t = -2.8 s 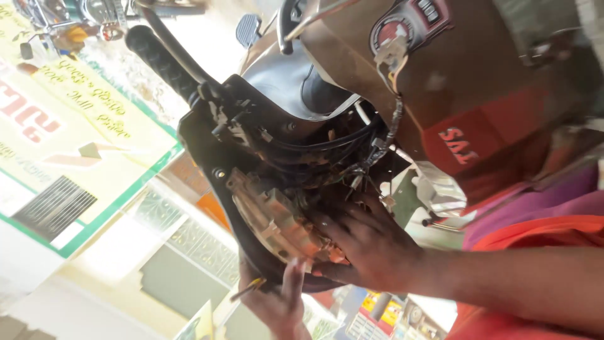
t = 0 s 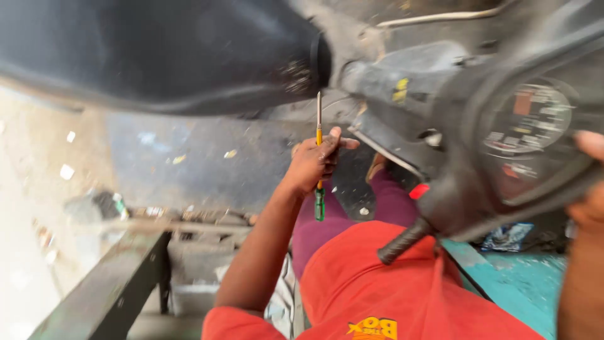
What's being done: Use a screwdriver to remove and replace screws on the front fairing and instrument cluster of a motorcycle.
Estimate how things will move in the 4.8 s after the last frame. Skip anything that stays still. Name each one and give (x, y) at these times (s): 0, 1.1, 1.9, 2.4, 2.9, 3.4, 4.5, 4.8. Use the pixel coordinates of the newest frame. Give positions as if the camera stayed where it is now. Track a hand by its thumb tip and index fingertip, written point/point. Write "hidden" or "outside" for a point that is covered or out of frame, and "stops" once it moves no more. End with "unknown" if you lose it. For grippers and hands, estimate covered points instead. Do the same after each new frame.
yellow screwdriver with green handle: (319, 156) (553, 114) (575, 100) (571, 49) (593, 17) (585, 38) outside (586, 13)
scooter handlebar with instrument cluster: hidden (481, 81) (457, 72) (453, 79) (440, 67) (449, 72) stops
left hand: (334, 128)/(353, 147) (477, 82)/(525, 82) (501, 87)/(514, 60) (502, 93)/(509, 40) (483, 94)/(498, 36) (502, 92)/(511, 28) (526, 89)/(531, 22) (515, 87)/(518, 23)

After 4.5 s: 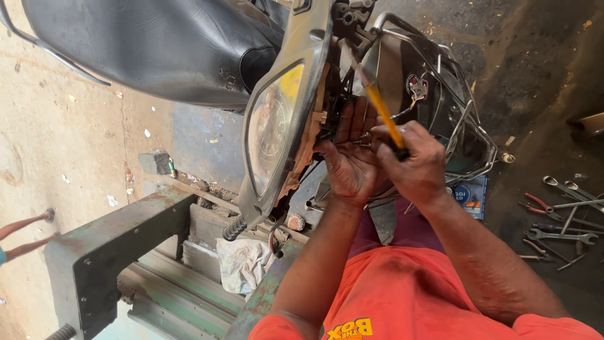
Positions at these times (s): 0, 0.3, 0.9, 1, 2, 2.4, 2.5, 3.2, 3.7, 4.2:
yellow screwdriver with green handle: (377, 104) (377, 103) (363, 113) (358, 115) (367, 105) (360, 105) (377, 97) outside outside outside
scooter handlebar with instrument cluster: (276, 127) (276, 127) (276, 127) (276, 127) (276, 127) (276, 127) (276, 127) (275, 113) (275, 111) (274, 106)
left hand: (317, 146)/(352, 102) (316, 143)/(350, 102) (316, 146)/(352, 98) (317, 148)/(351, 98) (315, 143)/(353, 99) (321, 140)/(356, 98) (321, 139)/(354, 100) (325, 139)/(337, 158) (321, 142)/(331, 117) (298, 186)/(329, 118)
right hand: (380, 146)/(377, 128) (381, 146)/(379, 129) (366, 154)/(371, 139) (365, 154)/(369, 140) (382, 146)/(376, 120) (381, 141)/(386, 116) (383, 136)/(391, 113) (362, 50)/(365, 34) (356, 45)/(357, 32) (370, 36)/(370, 21)

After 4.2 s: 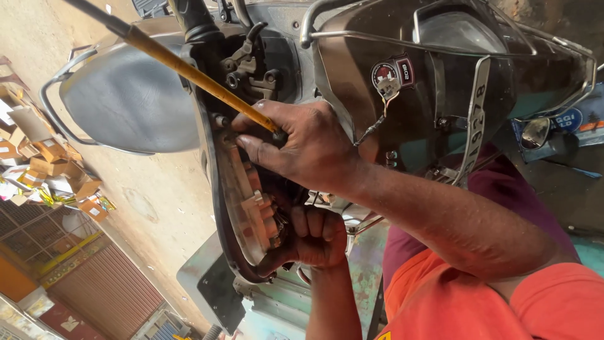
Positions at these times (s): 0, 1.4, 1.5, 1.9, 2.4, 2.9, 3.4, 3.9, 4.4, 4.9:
yellow screwdriver with green handle: (189, 72) (222, 47) (227, 49) (200, 62) (210, 53) (217, 50) (206, 62) (300, 151) (333, 171) (339, 138)
scooter handlebar with instrument cluster: (231, 189) (233, 178) (234, 177) (235, 182) (233, 182) (236, 183) (237, 191) (247, 184) stops
left hand: (264, 275)/(275, 191) (257, 257)/(270, 184) (256, 256)/(271, 184) (256, 255)/(269, 185) (256, 257)/(268, 191) (256, 255)/(269, 193) (255, 257)/(266, 197) (255, 246)/(274, 207) (253, 248)/(267, 200) (252, 247)/(264, 194)
right hand: (242, 142)/(239, 122) (228, 140)/(232, 129) (225, 139)/(233, 129) (223, 137)/(237, 133) (219, 140)/(235, 124) (226, 136)/(241, 126) (214, 145)/(236, 133) (362, 196)/(339, 162) (409, 208)/(390, 187) (423, 172)/(402, 136)

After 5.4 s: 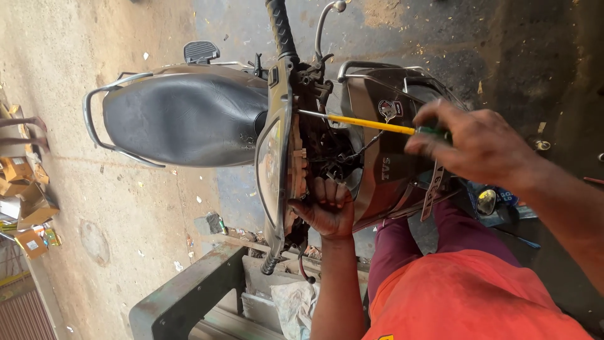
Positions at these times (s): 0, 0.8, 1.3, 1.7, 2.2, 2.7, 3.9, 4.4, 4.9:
yellow screwdriver with green handle: (373, 124) (371, 120) (371, 113) (369, 110) (366, 106) (367, 104) (360, 108) (361, 104) (360, 98)
left hand: (286, 204)/(304, 168) (287, 201)/(307, 171) (288, 200)/(305, 166) (291, 198)/(307, 170) (292, 196)/(309, 173) (296, 199)/(305, 164) (303, 211)/(311, 159) (295, 210)/(306, 160) (297, 202)/(315, 174)
right hand: (414, 145)/(424, 122) (411, 142)/(420, 120) (410, 136)/(420, 114) (404, 139)/(413, 113) (401, 125)/(408, 105) (403, 123)/(411, 104) (406, 112)/(378, 107) (408, 114)/(383, 101) (414, 101)/(388, 89)

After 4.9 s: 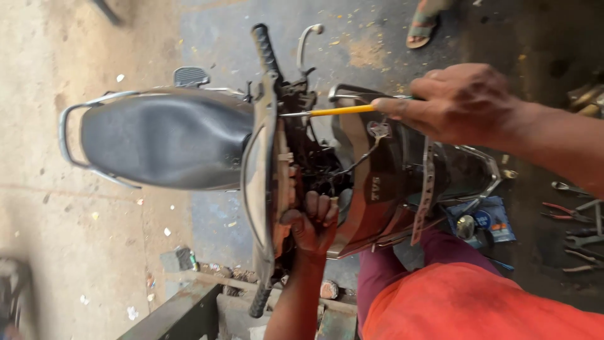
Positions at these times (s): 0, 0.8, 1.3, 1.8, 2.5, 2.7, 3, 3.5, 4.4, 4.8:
yellow screwdriver with green handle: (350, 110) (349, 111) (346, 131) (376, 132) (339, 216) (333, 224) (328, 222) (355, 177) (327, 178) (319, 181)
scooter handlebar with instrument cluster: (261, 181) (255, 184) (267, 177) (295, 166) (275, 167) (266, 159) (266, 159) (266, 159) (263, 146) (258, 146)
left hand: (285, 216)/(303, 188) (274, 217)/(290, 167) (289, 212)/(301, 193) (314, 203)/(321, 202) (299, 216)/(328, 198) (304, 218)/(334, 197) (309, 217)/(343, 197) (310, 233)/(325, 232) (323, 218)/(290, 202) (318, 223)/(289, 205)
right hand: (400, 114)/(376, 101) (387, 120)/(368, 108) (391, 151)/(376, 135) (408, 150)/(414, 138) (350, 233)/(339, 224) (347, 238)/(335, 228) (354, 238)/(345, 226) (352, 224)/(348, 217) (329, 218)/(323, 213) (320, 230)/(327, 218)

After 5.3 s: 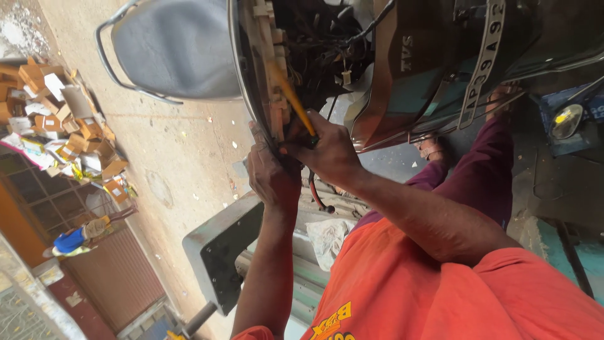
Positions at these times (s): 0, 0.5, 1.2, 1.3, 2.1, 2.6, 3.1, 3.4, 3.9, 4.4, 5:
yellow screwdriver with green handle: (291, 96) (275, 115) (298, 78) (292, 82) (285, 82) (301, 77) (287, 86) (284, 85) (284, 86) (348, 155) (349, 154)
scooter handlebar with instrument cluster: (255, 66) (271, 47) (290, 41) (286, 48) (277, 52) (278, 50) (278, 50) (276, 48) (274, 44) (280, 43) (270, 55)
left hand: (283, 145)/(249, 123) (282, 142)/(248, 123) (288, 140)/(250, 121) (286, 139)/(246, 121) (283, 134)/(246, 116) (285, 132)/(247, 113) (282, 131)/(248, 113) (283, 132)/(248, 114) (282, 130)/(246, 112) (285, 129)/(247, 115) (287, 129)/(250, 117)
right hand: (285, 148)/(296, 136) (285, 145)/(292, 129) (289, 141)/(300, 118) (286, 143)/(296, 119) (284, 138)/(292, 112) (286, 137)/(297, 117) (283, 136)/(293, 119) (281, 136)/(291, 121) (280, 132)/(291, 121) (380, 177)/(365, 151) (388, 176)/(375, 153)

